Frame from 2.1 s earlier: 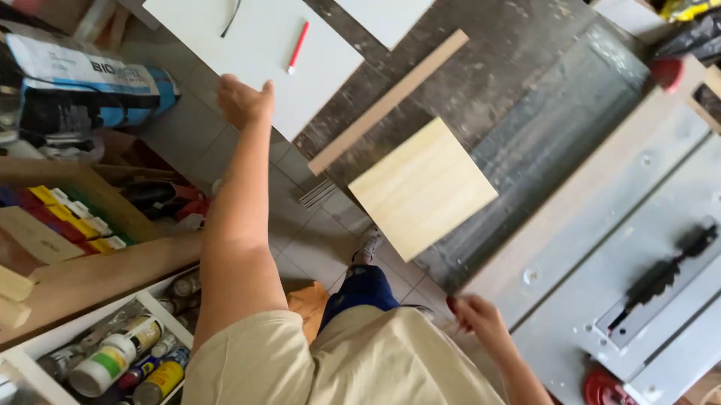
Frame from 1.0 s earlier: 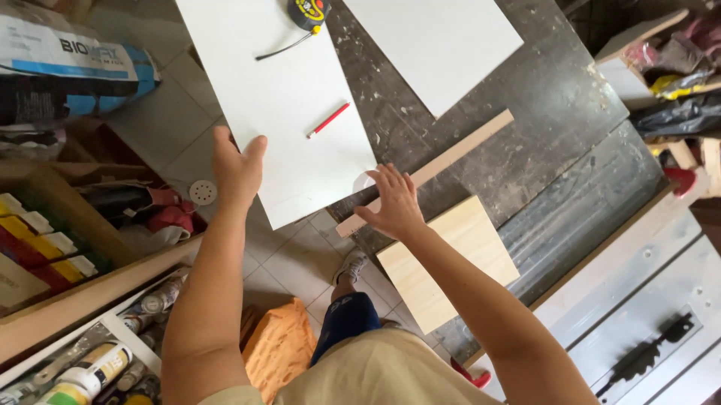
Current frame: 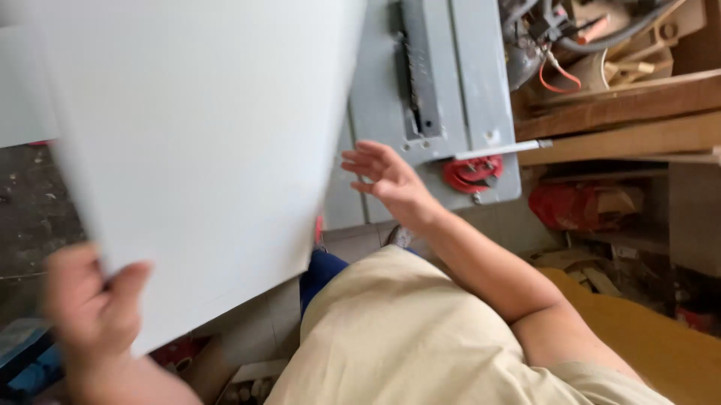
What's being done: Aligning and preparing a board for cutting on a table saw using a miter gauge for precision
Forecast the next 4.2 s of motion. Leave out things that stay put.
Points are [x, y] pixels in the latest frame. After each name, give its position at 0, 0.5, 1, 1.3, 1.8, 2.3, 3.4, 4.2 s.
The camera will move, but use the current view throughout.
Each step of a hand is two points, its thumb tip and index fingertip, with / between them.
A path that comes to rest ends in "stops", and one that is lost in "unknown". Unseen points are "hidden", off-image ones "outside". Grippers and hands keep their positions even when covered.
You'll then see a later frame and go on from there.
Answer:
white rectangular board: [203, 113] [602, 127] [493, 106] [532, 101] [498, 121] [510, 104] [616, 93] [558, 117]
red miter gauge with metal fence: [473, 172] [475, 180] [477, 188] [477, 202] stops
left hand: [139, 271]/[108, 252] [444, 199]/[433, 177] [413, 153]/[407, 150] [443, 137]/[436, 131] [435, 154]/[422, 149] [411, 212]/[410, 221] [395, 202]/[393, 206] [405, 232]/[398, 240]
right hand: [377, 186]/[360, 145] [618, 173]/[591, 166] [488, 200]/[487, 187] [494, 222]/[492, 210] [566, 108]/[582, 101] [624, 86]/[608, 103] outside [704, 117]/[691, 134]

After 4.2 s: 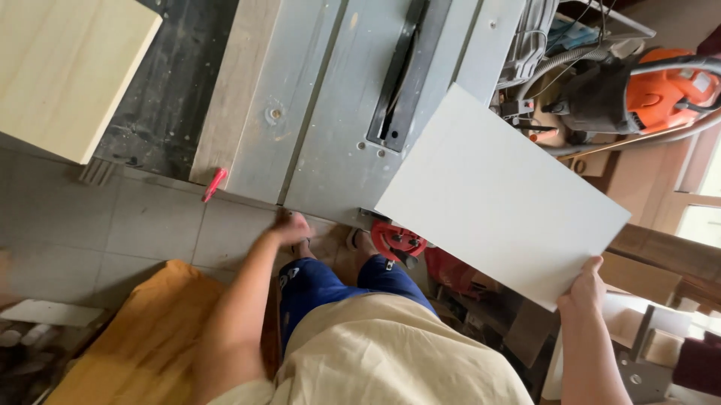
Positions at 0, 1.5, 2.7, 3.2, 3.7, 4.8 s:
white rectangular board: [501, 197] [434, 183] [432, 190] [432, 187] [444, 198] [442, 198]
red miter gauge with metal fence: [399, 240] [396, 258] [408, 268] [407, 268] [406, 268] [396, 262]
left hand: [312, 234]/[301, 239] [417, 284]/[410, 276] [414, 281]/[420, 258] [402, 288]/[417, 258] [401, 288]/[415, 257] [408, 273]/[391, 256]
right hand: [601, 256]/[583, 263] [528, 210]/[509, 222] [518, 218]/[508, 234] [517, 216]/[511, 232] [438, 221]/[445, 173] [430, 221]/[431, 160]

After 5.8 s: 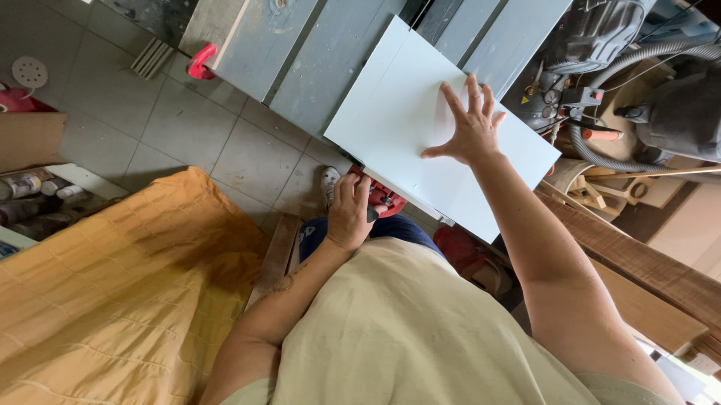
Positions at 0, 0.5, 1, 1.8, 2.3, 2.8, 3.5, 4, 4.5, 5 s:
white rectangular board: [442, 130] [445, 125] [450, 118] [459, 107] [465, 99] [472, 87] [489, 65] [501, 48] [514, 31] [525, 20]
red miter gauge with metal fence: [381, 196] [383, 191] [388, 184] [397, 173] [403, 165] [409, 156] [424, 136] [436, 119] [447, 103] [457, 90]
left hand: [384, 206]/[367, 177] [391, 194]/[371, 174] [395, 190]/[376, 167] [404, 180]/[384, 155] [401, 170]/[389, 149] [407, 161]/[397, 138] [427, 146]/[413, 116] [435, 128]/[425, 97] [437, 107]/[436, 81] [442, 93]/[445, 66]
right hand: [421, 155]/[442, 85] [425, 154]/[447, 78] [429, 146]/[452, 70] [436, 136]/[460, 58] [442, 129]/[466, 50] [449, 118]/[474, 39] [464, 97]/[491, 15] [476, 80]/outside [488, 62]/outside [499, 49]/outside

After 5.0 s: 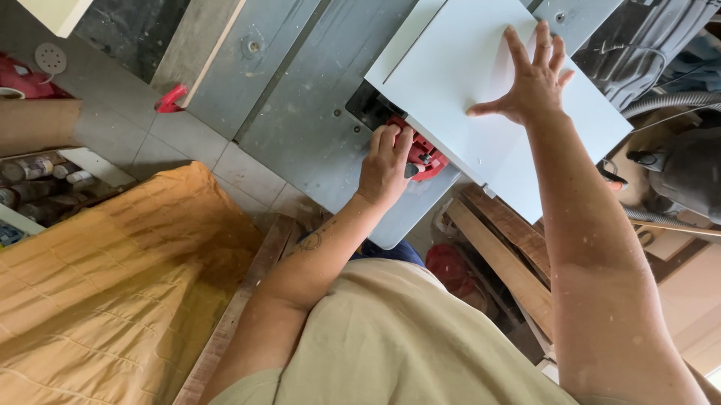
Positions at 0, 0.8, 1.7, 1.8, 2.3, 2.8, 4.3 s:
white rectangular board: [499, 90] [488, 139] [420, 199] [419, 200] [412, 198] [408, 195] [426, 174]
red miter gauge with metal fence: [421, 154] [397, 185] [343, 239] [342, 239] [341, 240] [344, 238] [357, 222]
left hand: [408, 152]/[408, 132] [398, 196]/[386, 163] [349, 248]/[331, 222] [349, 249]/[330, 222] [347, 250]/[327, 225] [349, 250]/[332, 225] [362, 234]/[348, 210]
right hand: [469, 116]/[509, 29] [454, 154]/[489, 76] [391, 213]/[421, 147] [389, 212]/[420, 146] [383, 210]/[411, 145] [380, 206]/[407, 140] [395, 189]/[424, 119]

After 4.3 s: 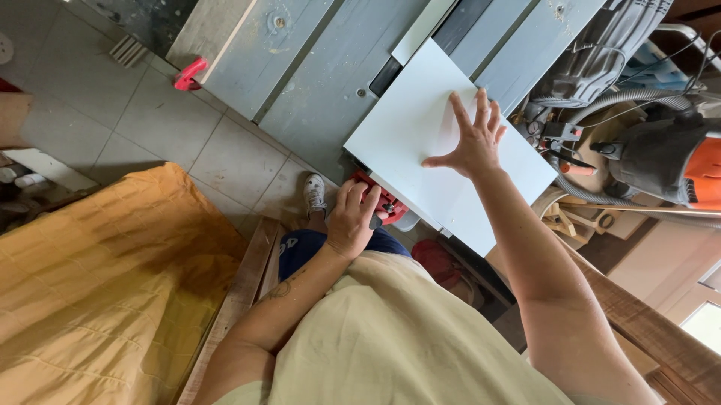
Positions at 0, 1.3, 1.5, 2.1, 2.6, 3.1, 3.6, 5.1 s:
white rectangular board: [453, 149] [476, 119] [479, 113] [486, 103] [492, 95] [498, 89] [504, 81] [523, 56]
red miter gauge with metal fence: [384, 200] [405, 173] [408, 169] [420, 156] [426, 150] [432, 143] [437, 136] [455, 116]
left hand: [388, 212]/[376, 187] [412, 185]/[399, 159] [414, 180]/[403, 155] [410, 157]/[413, 140] [417, 154]/[419, 133] [426, 149]/[425, 128] [432, 143]/[430, 120] [444, 128]/[449, 97]
right hand: [422, 165]/[451, 95] [444, 135]/[476, 62] [447, 131]/[480, 58] [455, 123]/[490, 46] [461, 116]/[497, 38] [466, 108]/[503, 30] [472, 101]/[509, 23] [492, 77]/outside

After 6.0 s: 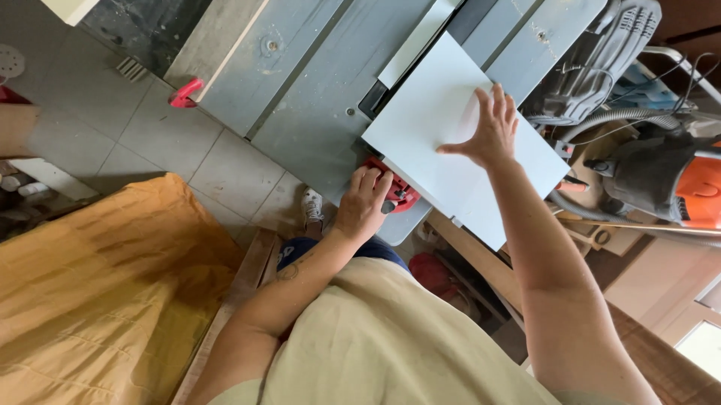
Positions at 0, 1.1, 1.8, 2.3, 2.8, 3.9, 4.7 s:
white rectangular board: [467, 143] [467, 139] [467, 133] [474, 125] [480, 113] [490, 95] [503, 80]
red miter gauge with metal fence: [395, 188] [398, 188] [399, 184] [407, 175] [414, 166] [426, 151] [439, 137]
left hand: [394, 203]/[389, 174] [400, 199]/[391, 175] [386, 184]/[393, 169] [391, 175]/[400, 160] [405, 170]/[406, 151] [413, 153]/[418, 135] [419, 140]/[431, 121]
right hand: [439, 149]/[475, 88] [453, 140]/[490, 89] [447, 138]/[486, 82] [455, 129]/[494, 72] [460, 119]/[502, 62] [472, 101]/[515, 44] [486, 87]/[528, 29]

